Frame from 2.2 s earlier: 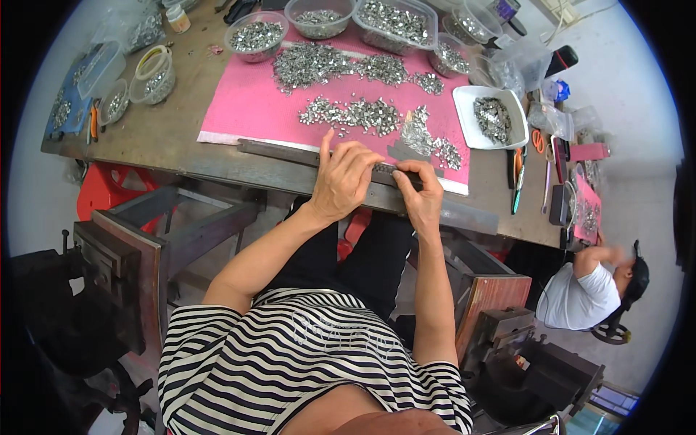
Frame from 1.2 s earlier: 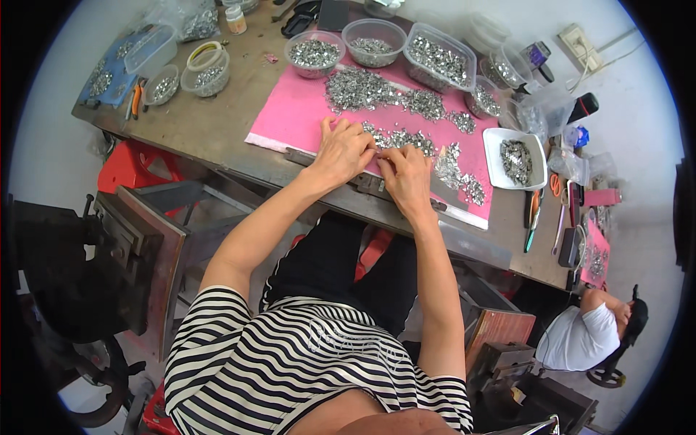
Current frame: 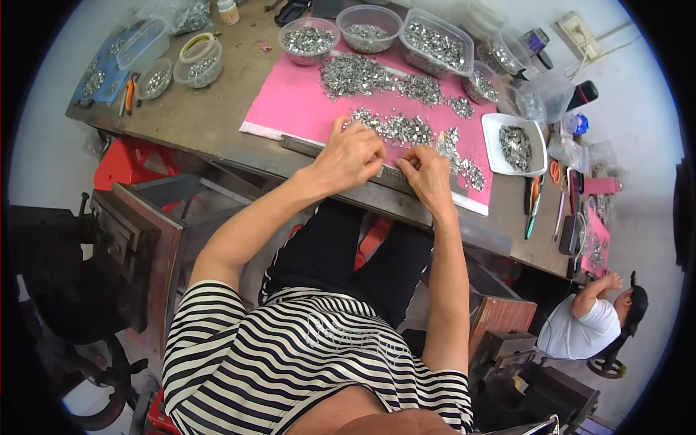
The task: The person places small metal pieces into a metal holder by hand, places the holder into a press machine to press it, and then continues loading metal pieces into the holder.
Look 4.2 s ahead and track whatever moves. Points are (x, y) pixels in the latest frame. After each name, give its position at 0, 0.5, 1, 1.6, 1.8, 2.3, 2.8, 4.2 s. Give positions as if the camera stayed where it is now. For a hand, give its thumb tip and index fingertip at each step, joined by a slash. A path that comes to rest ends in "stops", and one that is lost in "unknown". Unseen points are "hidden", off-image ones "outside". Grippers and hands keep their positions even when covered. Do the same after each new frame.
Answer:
left hand: (375, 159)/(374, 157) (375, 170)/(379, 163) (378, 157)/(369, 125) (358, 141)/(359, 137) (363, 139)/(363, 135) (364, 138)/(367, 134) (364, 138)/(364, 134) (389, 179)/(388, 172)
right hand: (398, 161)/(405, 161) (398, 169)/(404, 168) (390, 179)/(394, 174) (386, 145)/(385, 141) (378, 143)/(375, 138) (380, 146)/(381, 142) (379, 147)/(382, 144) (402, 181)/(405, 177)

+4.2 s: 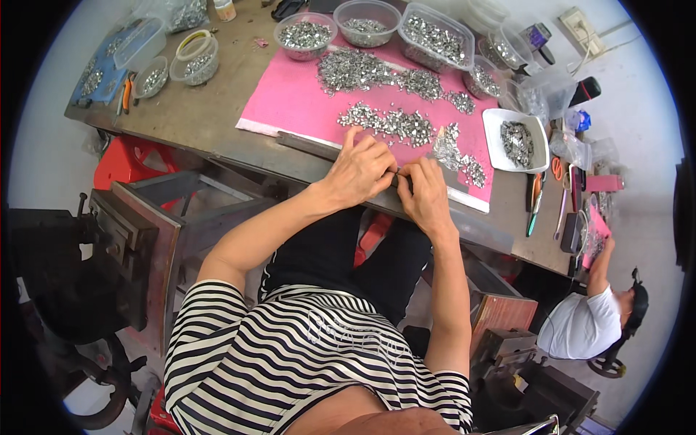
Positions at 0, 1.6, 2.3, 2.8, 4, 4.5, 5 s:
left hand: (388, 174)/(387, 168) (362, 137)/(360, 134) (395, 177)/(395, 170) (378, 151)/(377, 144) (398, 177)/(399, 173) (361, 166)/(356, 150) (356, 180)/(350, 169)
right hand: (402, 177)/(405, 173) (379, 140)/(382, 138) (409, 180)/(411, 175) (406, 177)/(410, 169) (435, 171)/(435, 169) (429, 177)/(432, 172) (421, 199)/(428, 187)

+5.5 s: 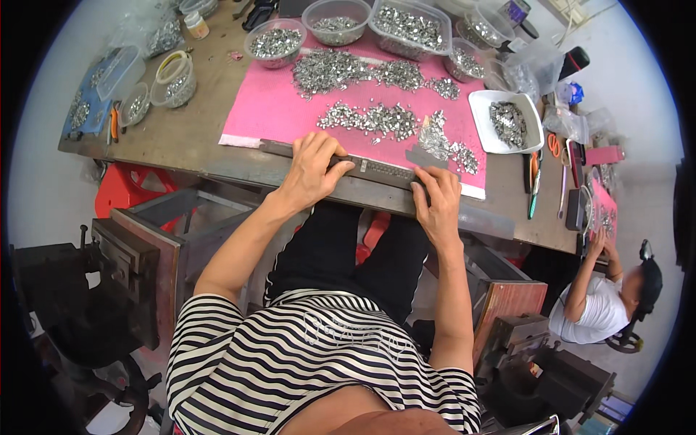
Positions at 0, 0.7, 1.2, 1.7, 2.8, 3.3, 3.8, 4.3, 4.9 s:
left hand: (348, 168)/(339, 157) (386, 167)/(388, 138) (364, 161)/(363, 140) (393, 144)/(393, 138) (368, 169)/(368, 160) (369, 164)/(367, 159) (369, 161)/(369, 152) (383, 167)/(372, 151) (367, 135)/(363, 130)
right hand: (417, 184)/(420, 170) (403, 140)/(403, 130) (422, 155)/(422, 147) (402, 152)/(405, 144) (389, 166)/(388, 160) (404, 152)/(412, 151) (388, 166)/(390, 164) (423, 156)/(422, 152) (397, 161)/(399, 159)

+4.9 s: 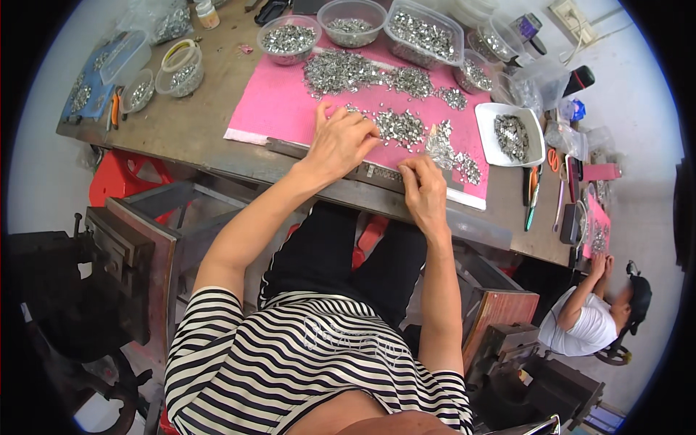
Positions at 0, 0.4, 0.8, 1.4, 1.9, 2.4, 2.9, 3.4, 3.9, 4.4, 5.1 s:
left hand: (375, 140)/(371, 134) (370, 137)/(363, 132) (375, 139)/(372, 136) (373, 139)/(370, 135) (395, 174)/(393, 168) (391, 175)/(391, 169) (390, 175)/(389, 169) (397, 178)/(391, 168) (393, 173)/(389, 166) (399, 180)/(392, 169) (395, 173)/(392, 167)
right hand: (403, 168)/(405, 166) (396, 173)/(397, 170) (415, 155)/(416, 152) (402, 174)/(404, 173) (418, 152)/(421, 150) (409, 177)/(410, 174) (410, 150)/(414, 149) (409, 147)/(413, 147) (415, 177)/(418, 173) (416, 157)/(416, 152) (418, 158)/(421, 155)

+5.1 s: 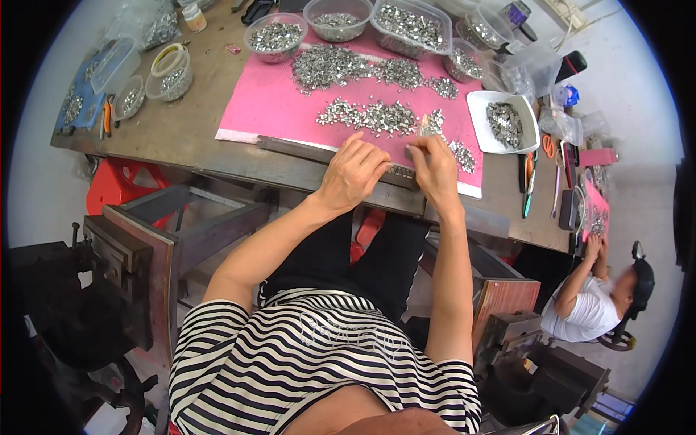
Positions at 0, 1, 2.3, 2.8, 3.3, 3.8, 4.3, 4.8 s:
long dark metal holder: (349, 163) (355, 164) (387, 175) stops
left hand: (389, 165)/(385, 159) (329, 156)/(323, 143) (379, 181)/(393, 165) (383, 189)/(399, 167) (385, 192)/(397, 173) (386, 189)/(397, 165) (387, 188)/(399, 165) (388, 183)/(400, 158)
right hand: (411, 149)/(414, 146) (413, 171)/(415, 165) (421, 196)/(423, 193) (458, 108)/(459, 106) (456, 101)/(459, 103) (444, 183)/(448, 183) (414, 184)/(418, 183) (427, 183)/(428, 174)

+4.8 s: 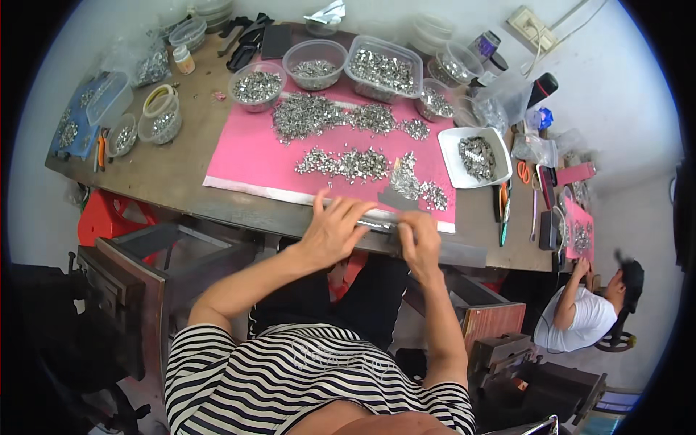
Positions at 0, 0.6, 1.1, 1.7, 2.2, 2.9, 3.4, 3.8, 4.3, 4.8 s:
left hand: (365, 224)/(375, 201) (373, 143)/(372, 140) (378, 131)/(381, 121) (377, 127)/(373, 124) (371, 196)/(373, 193) (357, 192)/(360, 191) (357, 190)/(357, 187) (367, 210)/(368, 206) (376, 221)/(375, 216) (374, 226)/(377, 221)
right hand: (402, 222)/(403, 214) (388, 136)/(388, 133) (386, 136)/(387, 131) (403, 174)/(406, 173) (388, 223)/(390, 220) (380, 193)/(384, 190) (391, 216)/(393, 212) (384, 219)/(387, 215) (401, 210)/(402, 209) (405, 215)/(408, 213)

